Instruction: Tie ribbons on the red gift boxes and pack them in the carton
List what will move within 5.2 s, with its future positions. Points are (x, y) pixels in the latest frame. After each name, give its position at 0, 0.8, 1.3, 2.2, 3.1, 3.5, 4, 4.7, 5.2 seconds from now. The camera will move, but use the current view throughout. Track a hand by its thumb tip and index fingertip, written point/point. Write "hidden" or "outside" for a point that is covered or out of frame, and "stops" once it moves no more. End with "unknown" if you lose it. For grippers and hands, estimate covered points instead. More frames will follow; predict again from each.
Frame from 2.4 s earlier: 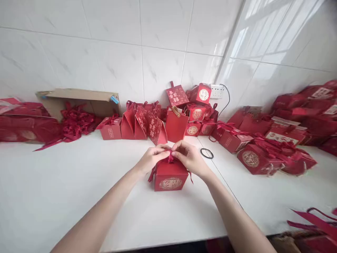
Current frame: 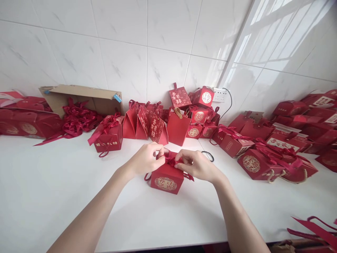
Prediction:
left hand: (163, 158)/(158, 161) (162, 162)/(157, 164) (164, 163)/(159, 164) (162, 160)/(154, 159) (163, 151)/(166, 149) (164, 152)/(171, 151) (163, 152)/(169, 154) (164, 150)/(169, 155) (171, 155)/(170, 159)
right hand: (176, 165)/(178, 166) (175, 167)/(175, 169) (173, 158)/(178, 166) (179, 166)/(181, 162) (169, 164)/(166, 155) (170, 160)/(164, 162) (170, 171)/(164, 166) (168, 170)/(167, 173) (187, 142)/(191, 160)

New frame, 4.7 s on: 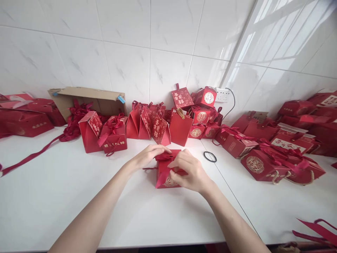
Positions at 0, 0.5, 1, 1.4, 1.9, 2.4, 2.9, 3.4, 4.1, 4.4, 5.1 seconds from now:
left hand: (166, 150)/(171, 155) (173, 155)/(172, 158) (173, 160)/(172, 160) (173, 159)/(172, 160) (169, 148)/(165, 149) (164, 148)/(161, 156) (163, 150)/(159, 160) stops
right hand: (171, 169)/(169, 172) (189, 142)/(193, 159) (179, 164)/(192, 169) (184, 167)/(196, 172) (177, 152)/(182, 158) (178, 150)/(186, 160) (179, 153)/(188, 162) (181, 149)/(186, 153) (175, 161)/(170, 160) (174, 160)/(169, 161) (172, 164)/(171, 167)

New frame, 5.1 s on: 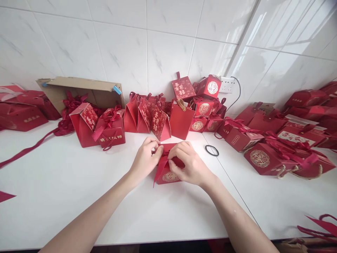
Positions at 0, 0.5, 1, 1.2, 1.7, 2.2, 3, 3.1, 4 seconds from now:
red gift box with gold emblem and red cord handles: (168, 166) (168, 166) (171, 163) (171, 163) (172, 164) (171, 167) (171, 167) (171, 167) (168, 146)
left hand: (162, 145)/(159, 154) (162, 145)/(158, 155) (162, 145)/(158, 154) (163, 143)/(159, 154) (167, 148)/(158, 152) (166, 162)/(166, 148) (155, 173)/(167, 143) (153, 164)/(163, 144) (166, 160)/(169, 162)
right hand: (172, 159)/(171, 163) (165, 169)/(164, 167) (153, 179)/(156, 184) (149, 181)/(154, 187) (147, 186)/(153, 190) (186, 140)/(188, 151) (180, 146)/(188, 157) (182, 142)/(188, 152) (170, 160)/(178, 128)

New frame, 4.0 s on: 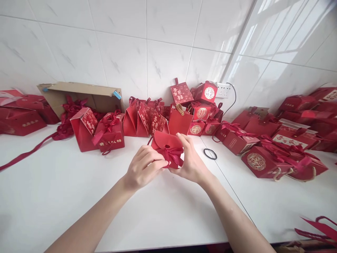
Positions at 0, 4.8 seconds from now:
left hand: (166, 164)/(168, 166) (151, 154)/(153, 156)
right hand: (169, 164)/(177, 133) (122, 131)/(125, 119)

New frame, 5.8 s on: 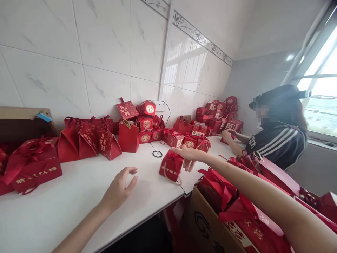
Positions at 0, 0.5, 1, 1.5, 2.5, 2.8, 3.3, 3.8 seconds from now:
red gift box with gold emblem and gold rope handles: (171, 167) (164, 176) (161, 181) (168, 173) (207, 187) (228, 192) (287, 199) outside
left hand: (134, 175)/(134, 171) (161, 169)/(156, 162) (154, 170)/(149, 165) (162, 183)/(158, 187) (179, 192)/(169, 161) (220, 211)/(221, 205) (194, 181)/(195, 179) (204, 202)/(201, 182)
right hand: (172, 148)/(181, 148) (173, 187)/(165, 156) (167, 195)/(165, 162) (174, 186)/(177, 154) (210, 203)/(225, 163) (226, 207)/(245, 167) (322, 203)/(276, 185) outside

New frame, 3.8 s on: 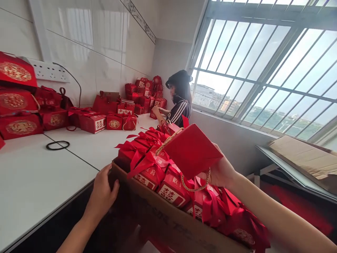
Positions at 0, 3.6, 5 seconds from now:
red gift box with gold characters and bow: (130, 123) (118, 133) (40, 208)
left hand: (118, 177)/(113, 161) (126, 191)/(126, 177) outside
right hand: (202, 143)/(189, 149) (117, 136)/(121, 121) (68, 218)/(58, 165)

